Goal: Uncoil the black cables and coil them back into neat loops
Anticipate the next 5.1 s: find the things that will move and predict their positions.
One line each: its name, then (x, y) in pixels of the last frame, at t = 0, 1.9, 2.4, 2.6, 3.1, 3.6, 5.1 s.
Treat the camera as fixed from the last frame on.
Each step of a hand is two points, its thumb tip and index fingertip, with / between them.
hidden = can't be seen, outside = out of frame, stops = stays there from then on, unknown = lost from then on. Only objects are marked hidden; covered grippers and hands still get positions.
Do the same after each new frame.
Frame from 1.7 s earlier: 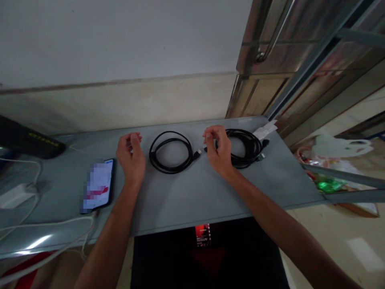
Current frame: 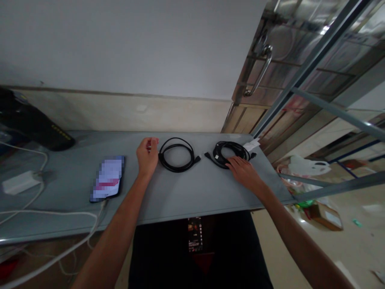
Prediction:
black HDMI cable: (232, 153) hidden hidden hidden hidden hidden (354, 105)
black HDMI cable: hidden (236, 152) (236, 152) (236, 152) (246, 156) (276, 150) (189, 83)
left hand: (155, 138)/(159, 141) (169, 145)/(168, 142) (170, 146)/(168, 142) (175, 148)/(173, 144) (241, 132)/(237, 132) (252, 116)/(250, 114) (157, 44)/(155, 64)

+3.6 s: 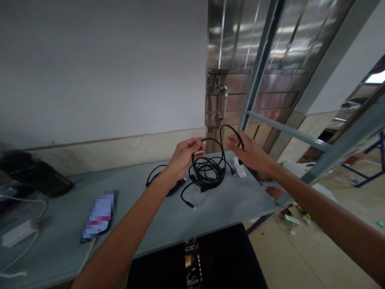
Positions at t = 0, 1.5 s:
black HDMI cable: (203, 167) (153, 132)
left hand: (205, 142)/(206, 140) (133, 113)/(133, 123)

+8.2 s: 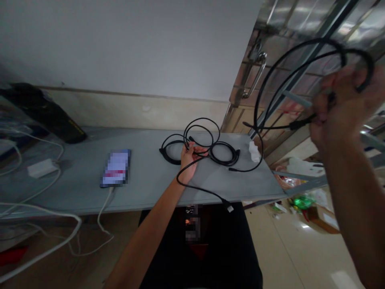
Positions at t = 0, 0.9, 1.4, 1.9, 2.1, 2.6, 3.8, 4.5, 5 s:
black HDMI cable: (283, 96) (273, 110) (268, 117) (229, 155) (232, 157) stops
black HDMI cable: (200, 153) (207, 147) (169, 97) (73, 86) (121, 109) (166, 105) (195, 175) (193, 176) (198, 178)
left hand: (195, 141)/(194, 144) (198, 141)/(197, 145) (111, 75)/(133, 82) outside (55, 65)/(80, 88) (156, 89)/(164, 91) (192, 169)/(191, 175) (182, 201)/(181, 202) (160, 179)/(164, 177)

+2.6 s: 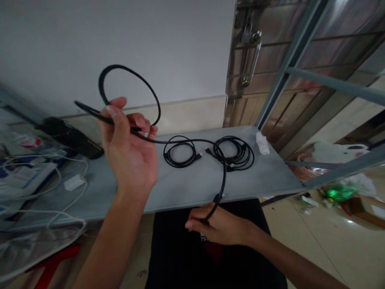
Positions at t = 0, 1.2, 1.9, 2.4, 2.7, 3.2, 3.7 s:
black HDMI cable: (141, 116) (195, 177) (196, 177) (194, 180) (183, 172) (187, 174) (198, 183)
left hand: (121, 105)/(130, 105) (190, 171)/(192, 177) (187, 203)/(186, 203) (158, 184)/(163, 182) (145, 173)/(149, 177) (169, 173)/(173, 170) (186, 169)/(189, 165)
right hand: (186, 228)/(190, 230) (199, 198)/(208, 184) (190, 208)/(195, 192) (206, 174)/(212, 185) (224, 156)/(218, 165) (210, 160)/(206, 170) (207, 158)/(198, 183)

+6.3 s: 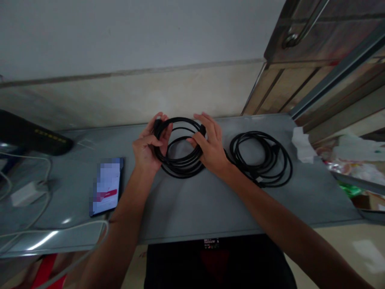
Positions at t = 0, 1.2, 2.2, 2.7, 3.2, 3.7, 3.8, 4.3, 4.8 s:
black HDMI cable: (266, 159) (266, 159) (266, 159) (262, 152) (275, 124) hidden hidden (196, 80) (199, 111)
black HDMI cable: (179, 140) (185, 151) (185, 158) stops
left hand: (165, 138)/(163, 117) (175, 143)/(180, 133) (177, 140)/(183, 136) (177, 138)/(182, 136) (176, 135)/(179, 129) (208, 156)/(192, 121) (210, 159)/(197, 124) (172, 145)/(176, 152) (142, 124)/(157, 138)
right hand: (188, 141)/(188, 142) (203, 144)/(188, 134) (238, 175)/(250, 152) (256, 169)/(260, 161) unknown

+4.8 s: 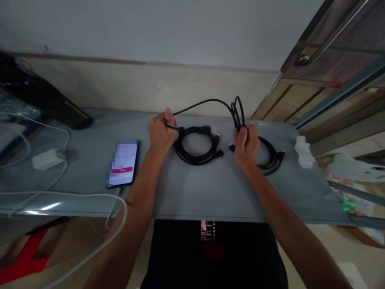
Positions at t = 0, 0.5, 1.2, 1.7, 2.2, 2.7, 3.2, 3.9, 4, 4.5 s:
black HDMI cable: (220, 106) (233, 112) (233, 117) (216, 118) (226, 112) (204, 121) (202, 134) (196, 120) (196, 119) (198, 125)
left hand: (170, 109)/(176, 126) (168, 106)/(177, 107) (191, 120)/(195, 122) (195, 118)/(206, 115) (210, 132)/(221, 113) (221, 128)/(226, 117) (199, 105)/(217, 113) (175, 98)/(195, 117) (171, 97)/(190, 117) (180, 99)/(202, 123)
right hand: (243, 129)/(237, 132) (265, 117)/(253, 120) (267, 116)/(256, 127) (212, 143)/(216, 133) (231, 137)/(224, 137) (220, 146)/(214, 151) (212, 150)/(212, 141) (204, 150)/(216, 126) (206, 151)/(223, 120) (210, 148)/(210, 130)

